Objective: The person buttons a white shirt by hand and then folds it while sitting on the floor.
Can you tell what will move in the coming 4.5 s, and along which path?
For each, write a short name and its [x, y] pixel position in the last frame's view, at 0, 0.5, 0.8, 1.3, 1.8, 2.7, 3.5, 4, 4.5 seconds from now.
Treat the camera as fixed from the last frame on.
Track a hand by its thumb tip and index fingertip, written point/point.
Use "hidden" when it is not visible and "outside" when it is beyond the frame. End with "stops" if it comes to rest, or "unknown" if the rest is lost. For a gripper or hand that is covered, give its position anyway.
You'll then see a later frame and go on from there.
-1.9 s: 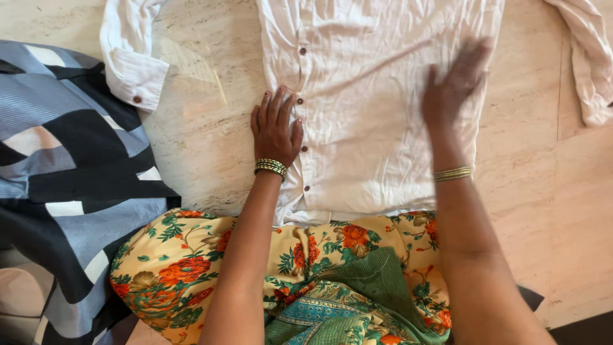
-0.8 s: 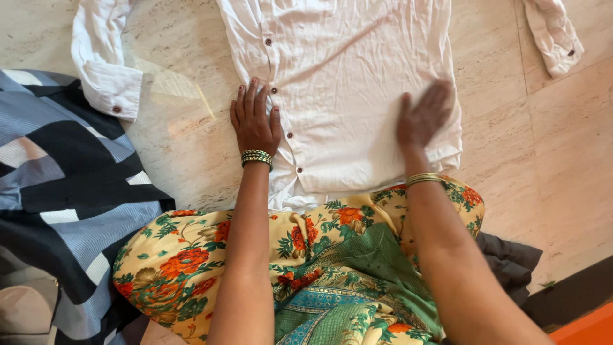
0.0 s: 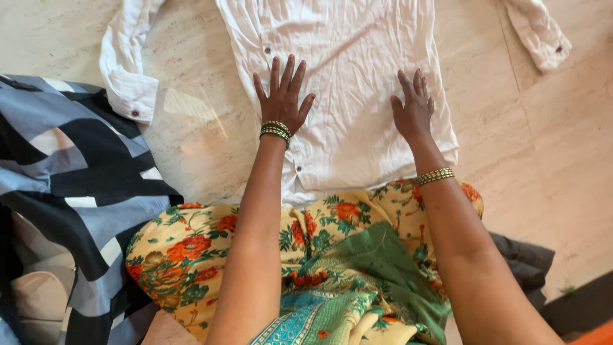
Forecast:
white button-up shirt: [335, 58] [352, 35] [353, 42] [355, 55] [373, 69] [366, 65] [365, 72] [363, 78] [351, 75]
left hand: [311, 96]/[302, 63] [309, 7]/outside unknown

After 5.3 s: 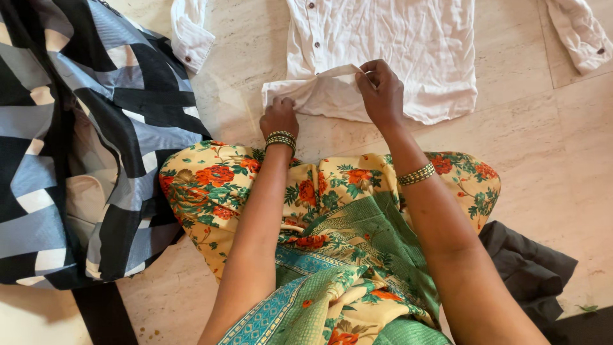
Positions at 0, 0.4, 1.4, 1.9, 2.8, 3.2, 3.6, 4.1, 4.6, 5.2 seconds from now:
white button-up shirt: [381, 38] [384, 39] [386, 40] [384, 38] [391, 47] [385, 45] [382, 52] [386, 55] [385, 51] [402, 52]
left hand: [290, 109]/[290, 100] [327, 133]/[320, 137] [325, 107]/[331, 99] [340, 101]/[325, 92] [318, 113]/[311, 103] [304, 128]/[295, 125] [334, 119]/[333, 104] [324, 126]/[336, 101] [352, 118]/[344, 84] [343, 115]/[319, 100]
right hand: [360, 74]/[364, 72] [356, 74]/[360, 72] [348, 78]/[348, 70] [345, 81]/[344, 73] [352, 102]/[345, 86] [343, 132]/[339, 128] [415, 105]/[412, 102] [453, 128]/[449, 129] [373, 103]/[397, 73] [347, 103]/[372, 74]

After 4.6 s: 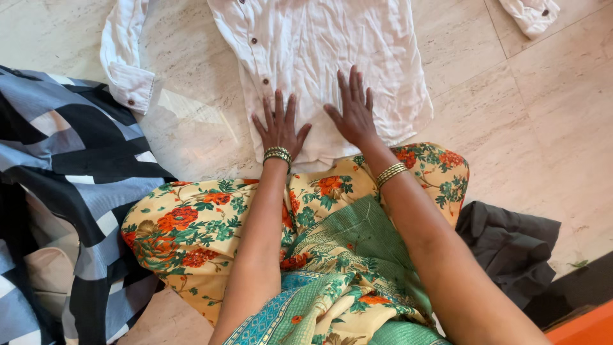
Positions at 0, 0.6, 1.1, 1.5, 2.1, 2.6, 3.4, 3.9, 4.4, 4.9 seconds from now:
white button-up shirt: [326, 53] [344, 49] [356, 36] [424, 61] [336, 69] [296, 259] [356, 37] [365, 47] [375, 58] [370, 57]
left hand: [309, 124]/[293, 93] [302, 121]/[276, 111] [292, 119]/[286, 113] [278, 80]/[280, 87] [91, 137]/[101, 125] outside [212, 114]/[196, 83] [206, 98]/[202, 93] [265, 206]/[246, 187] [283, 125]/[270, 86]
right hand: [326, 106]/[343, 72] [299, 112]/[318, 78] [393, 112]/[365, 102] [485, 165]/[464, 145] [419, 127]/[418, 111] [494, 136]/[498, 108] [400, 114]/[413, 76] [419, 97]/[421, 93] [437, 110]/[434, 106] [440, 117]/[440, 108]

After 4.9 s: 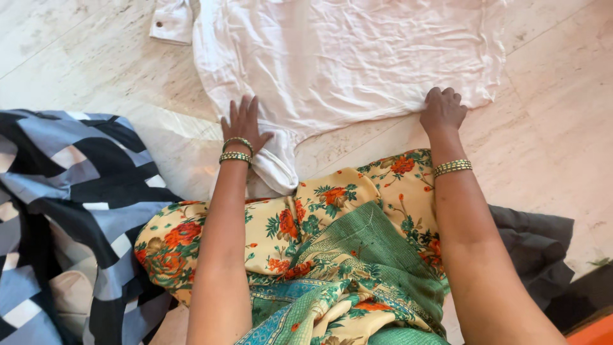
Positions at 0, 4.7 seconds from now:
white button-up shirt: [350, 58] [344, 31]
left hand: [272, 133]/[255, 97] [288, 22]/[265, 3]
right hand: [430, 109]/[430, 99] [345, 34]/outside

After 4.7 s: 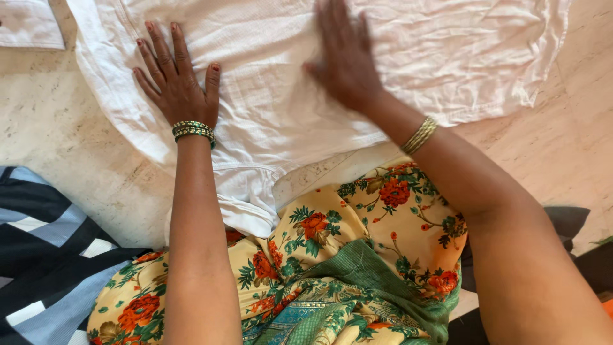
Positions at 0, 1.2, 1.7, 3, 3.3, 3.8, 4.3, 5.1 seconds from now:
white button-up shirt: [306, 62] [310, 66] [318, 68] [369, 119] [381, 126] [398, 74] [361, 44] [337, 50]
left hand: [218, 61]/[173, 26] [217, 56]/[168, 23] [220, 62]/[172, 25] [201, 340]/[216, 325] outside/[205, 333] [45, 30]/outside [203, 140]/[160, 110] [265, 107]/[232, 66]

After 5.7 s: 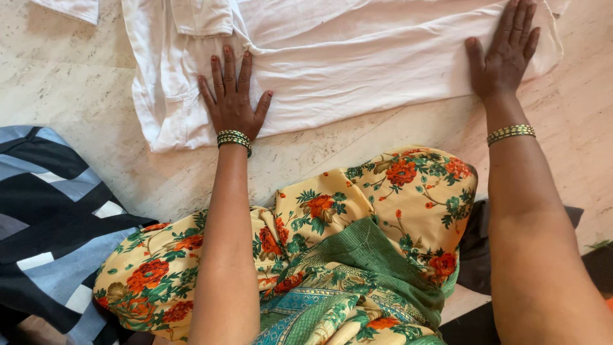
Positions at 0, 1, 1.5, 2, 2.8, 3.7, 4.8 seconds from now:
white button-up shirt: [335, 53] [319, 50] [302, 60] [301, 54] [331, 50] [338, 50] [332, 59]
left hand: [271, 90]/[246, 54] [264, 92]/[236, 57] [260, 98]/[236, 62] [262, 99]/[244, 78] [269, 95]/[245, 79] [260, 97]/[251, 103] [298, 74]/[277, 30]
right hand: [462, 39]/[509, 2] [342, 36]/outside unknown

